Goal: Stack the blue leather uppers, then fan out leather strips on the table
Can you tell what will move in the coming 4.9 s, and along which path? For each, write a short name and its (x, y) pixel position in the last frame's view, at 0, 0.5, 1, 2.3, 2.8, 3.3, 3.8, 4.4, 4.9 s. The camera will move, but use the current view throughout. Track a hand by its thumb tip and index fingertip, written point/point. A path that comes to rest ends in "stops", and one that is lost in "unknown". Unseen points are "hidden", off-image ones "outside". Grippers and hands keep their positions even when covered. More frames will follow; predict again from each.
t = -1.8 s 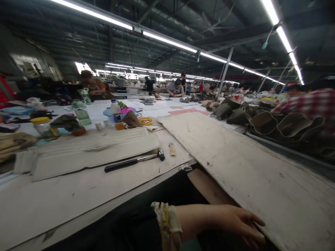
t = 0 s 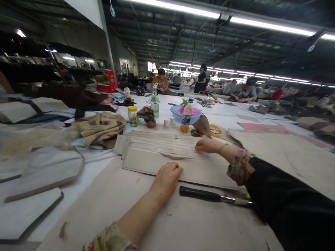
stack of cream leather strips: (175, 165) (169, 164) (182, 184) hidden hidden hidden outside outside outside
left hand: (177, 176)/(183, 172) (177, 177)/(179, 176) (84, 156)/(77, 147) outside unknown
right hand: (197, 140)/(199, 138) (189, 165)/(189, 154) (194, 173)/(189, 157) unknown

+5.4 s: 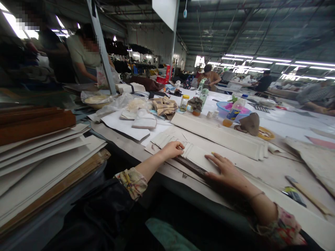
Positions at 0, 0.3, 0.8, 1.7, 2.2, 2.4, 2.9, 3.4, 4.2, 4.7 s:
left hand: (182, 153)/(183, 150) (183, 154)/(184, 150) (181, 149)/(183, 148) (181, 148)/(183, 145) (180, 148)/(178, 148) (179, 150)/(177, 149) (175, 148)/(175, 148) (174, 143)/(175, 144) (172, 144)/(172, 144) (172, 139)/(174, 139)

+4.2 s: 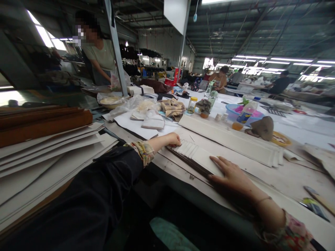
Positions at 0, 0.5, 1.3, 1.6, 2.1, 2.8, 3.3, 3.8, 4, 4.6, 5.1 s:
stack of cream leather strips: (231, 178) (231, 178) (231, 179) (231, 178) (230, 178) (230, 177) (228, 176) (227, 174) (226, 173) (224, 173) (223, 172)
left hand: (180, 145)/(179, 145) (180, 140)/(182, 140) (180, 145)/(179, 145) (179, 143)/(178, 142) (178, 145)/(176, 144) (175, 140)/(174, 142) (173, 141)/(172, 142) (170, 138)/(169, 140) (170, 139)/(168, 140) (167, 140)/(166, 140) (167, 137)/(165, 137)
right hand: (211, 175)/(212, 158) (211, 175)/(212, 158) (215, 177)/(215, 160) (215, 178)/(215, 160) (215, 178)/(215, 160) (212, 175)/(213, 158) (210, 173)/(211, 157) (208, 172)/(210, 156) (208, 173)/(210, 156) (204, 170)/(206, 154) (204, 170)/(206, 154)

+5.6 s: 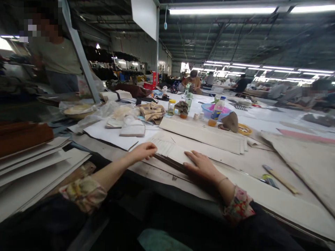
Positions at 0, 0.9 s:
stack of cream leather strips: (215, 174) (205, 170)
left hand: (155, 149)/(155, 150) (183, 173)/(185, 166)
right hand: (185, 164)/(186, 153) (197, 162)/(201, 161)

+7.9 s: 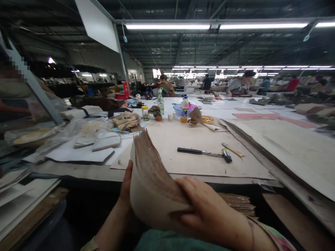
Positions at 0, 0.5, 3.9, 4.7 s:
stack of cream leather strips: (154, 192) (204, 135) (132, 148) hidden
left hand: (136, 165)/(150, 163) (155, 168)/(164, 167) (138, 160)/(130, 153) (136, 161)/(141, 170)
right hand: (175, 216)/(173, 187) (225, 119)/(215, 116) (181, 219)/(178, 190) unknown

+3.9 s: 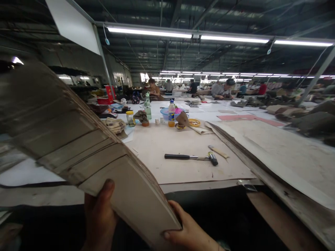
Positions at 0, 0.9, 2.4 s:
stack of cream leather strips: (107, 164) hidden (155, 169)
left hand: (114, 178)/(105, 170) (116, 177)/(123, 187) (116, 175)/(119, 168)

